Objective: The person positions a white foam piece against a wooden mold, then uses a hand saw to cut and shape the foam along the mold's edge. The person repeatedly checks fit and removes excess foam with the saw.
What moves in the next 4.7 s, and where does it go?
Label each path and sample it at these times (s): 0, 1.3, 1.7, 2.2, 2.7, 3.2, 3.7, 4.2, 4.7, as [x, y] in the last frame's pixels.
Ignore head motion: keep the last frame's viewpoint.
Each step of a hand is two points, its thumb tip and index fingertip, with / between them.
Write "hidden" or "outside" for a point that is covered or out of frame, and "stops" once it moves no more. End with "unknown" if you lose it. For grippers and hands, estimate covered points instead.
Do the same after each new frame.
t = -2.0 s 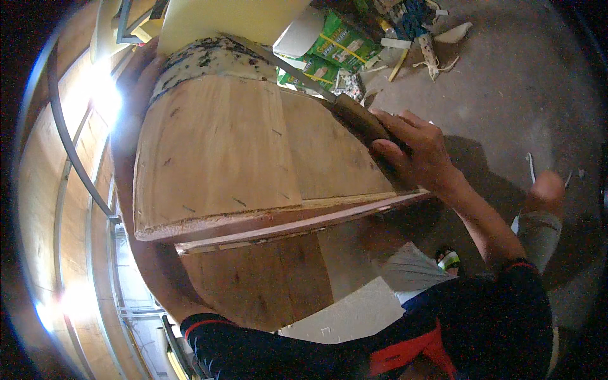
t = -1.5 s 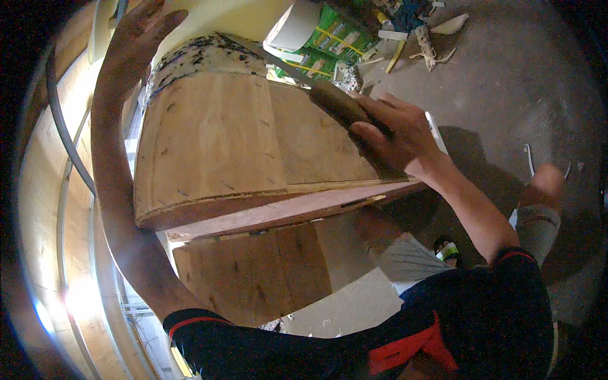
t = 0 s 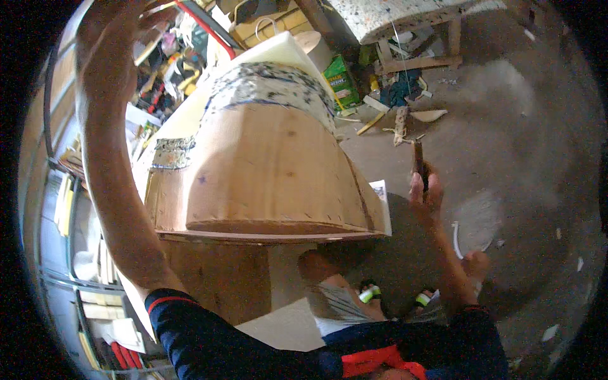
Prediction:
long knife with wooden handle: [417, 147] [260, 207] [258, 209] [254, 208] [251, 190] [251, 192] [254, 194] [267, 177] [269, 166]
square pale yellow foam offcut: hidden [146, 203] [169, 166] stops
small narrow pale foam offcut: [283, 47] [283, 47] [283, 47] [283, 47] [283, 47] [283, 47] [283, 47] [283, 47] [333, 87]
left hand: outside [157, 162]/[163, 152] [222, 85]/[235, 68] [250, 84]/[268, 75] [249, 85]/[268, 70] [248, 84]/[267, 75] [248, 81]/[266, 75] stops
right hand: [415, 174]/[419, 164] [247, 307]/[256, 268] [236, 309]/[248, 269] [225, 307]/[242, 266] [226, 298]/[245, 253] [227, 296]/[248, 247] [237, 294]/[254, 242] [253, 285]/[274, 233] [253, 272]/[283, 226]

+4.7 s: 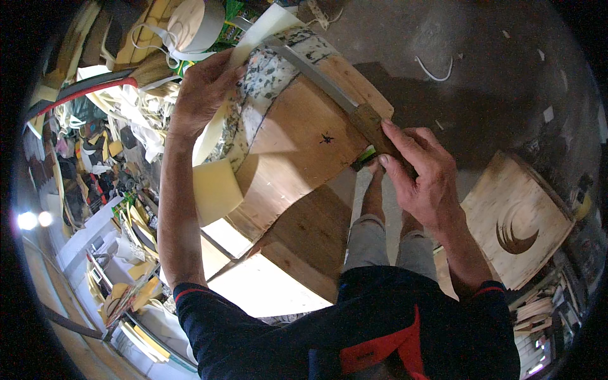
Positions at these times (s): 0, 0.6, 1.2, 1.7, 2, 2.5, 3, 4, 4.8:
long knife with wooden handle: [345, 103] [365, 110] [362, 97] [362, 89] [371, 96] [363, 84] [369, 88] [482, 133] [347, 203]
square pale yellow foam offcut: [216, 191] [216, 191] [216, 191] [216, 191] [216, 191] [216, 191] [216, 191] [207, 196] [257, 281]
small narrow pale foam offcut: [269, 24] [273, 22] [274, 21] [274, 21] [274, 20] [276, 20] [273, 20] [234, 168] [231, 293]
left hand: [245, 68]/[241, 53] [260, 42]/[248, 28] [263, 36]/[257, 24] [261, 37]/[249, 27] [260, 35]/[250, 27] [259, 36]/[252, 28] [255, 36]/[248, 29] [240, 177]/[227, 168] [239, 297]/[230, 288]
right hand: [388, 162]/[389, 125] [403, 163]/[405, 128] [402, 143]/[400, 112] [405, 133]/[400, 103] [409, 136]/[404, 106] [402, 125]/[396, 101] [410, 129]/[403, 107] [476, 189]/[479, 165] [381, 252]/[377, 226]

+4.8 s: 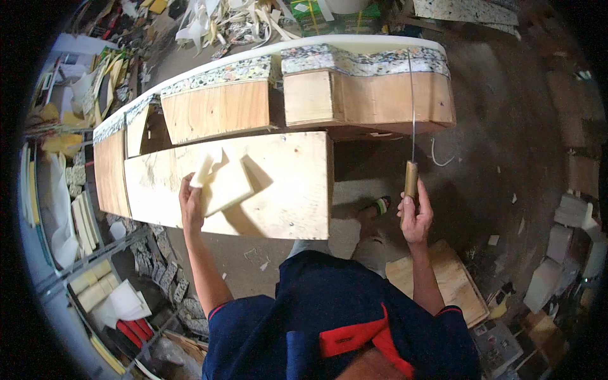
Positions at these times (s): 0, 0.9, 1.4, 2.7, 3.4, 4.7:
long knife with wooden handle: [412, 147] [347, 115] [338, 116] [334, 114] stops
left hand: [197, 186]/[194, 171] [297, 72]/[301, 65] [319, 42]/[320, 35] stops
right hand: [408, 198]/[416, 177] [347, 170]/[358, 151] [338, 169]/[351, 149] [331, 168]/[345, 146] [332, 164]/[345, 143] [334, 159]/[346, 139]

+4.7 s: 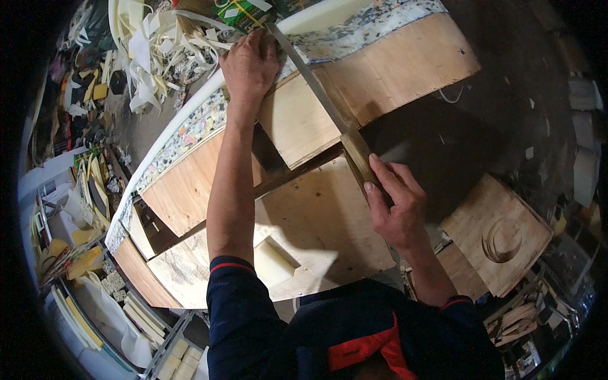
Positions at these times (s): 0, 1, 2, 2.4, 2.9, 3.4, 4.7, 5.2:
long knife with wooden handle: [337, 122] [331, 106] [331, 104] [337, 107] [346, 118] [348, 118] [351, 116] [355, 117]
left hand: [270, 42]/[264, 33] [269, 40]/[264, 34] [268, 40]/[263, 33] [267, 40]/[262, 33] [266, 40]/[261, 32] [265, 40]/[259, 32] [300, 63]/[306, 50] [296, 58]/[300, 48]
right hand: [368, 184]/[372, 152] [366, 169]/[370, 138] [369, 163]/[373, 134] [375, 164]/[377, 136] [382, 167]/[382, 140] [388, 169]/[389, 141] [388, 160]/[385, 135] [394, 165]/[391, 140]

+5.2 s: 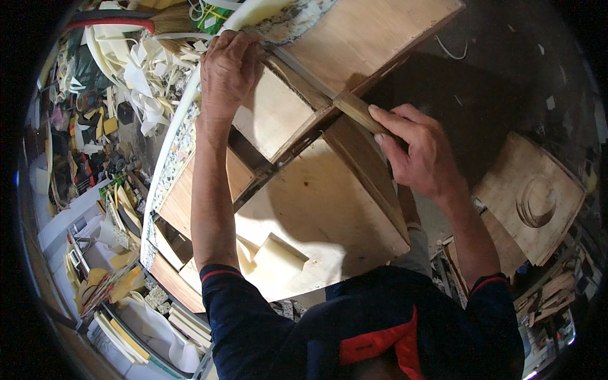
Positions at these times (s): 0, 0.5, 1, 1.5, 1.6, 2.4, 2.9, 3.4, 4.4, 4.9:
long knife with wooden handle: [329, 92] [335, 93] [330, 86] [337, 90] [345, 94] [351, 94] [351, 89] [378, 84] [348, 90] [337, 80]
left hand: [255, 50]/[256, 39] [253, 49]/[251, 37] [252, 51]/[250, 38] [251, 48]/[248, 36] [249, 47]/[247, 37] [248, 43]/[245, 37] [247, 41]/[244, 37] [196, 48]/[194, 42] [238, 18]/[226, 11] [247, 18]/[236, 9]
right hand: [386, 136]/[377, 108] [388, 137]/[380, 110] [386, 132]/[380, 104] [390, 136]/[386, 109] [392, 138]/[388, 111] [396, 141]/[392, 113] [406, 140]/[399, 112] [426, 152]/[424, 121] [401, 145]/[396, 114] [384, 129]/[381, 100]

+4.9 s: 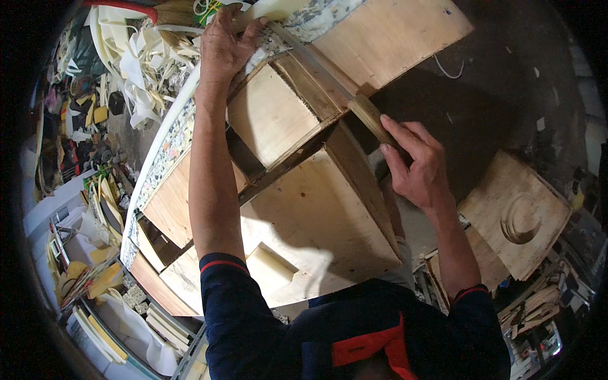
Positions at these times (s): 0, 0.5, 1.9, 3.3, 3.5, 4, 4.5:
long knife with wooden handle: [342, 91] [345, 84] [365, 78] [378, 67] [372, 58] [379, 59] [385, 58]
right hand: [384, 145]/[384, 116] [384, 135]/[384, 107] [395, 131]/[397, 103] [404, 123]/[407, 96] [403, 120]/[407, 92] [403, 119]/[409, 92] [408, 120]/[414, 92]

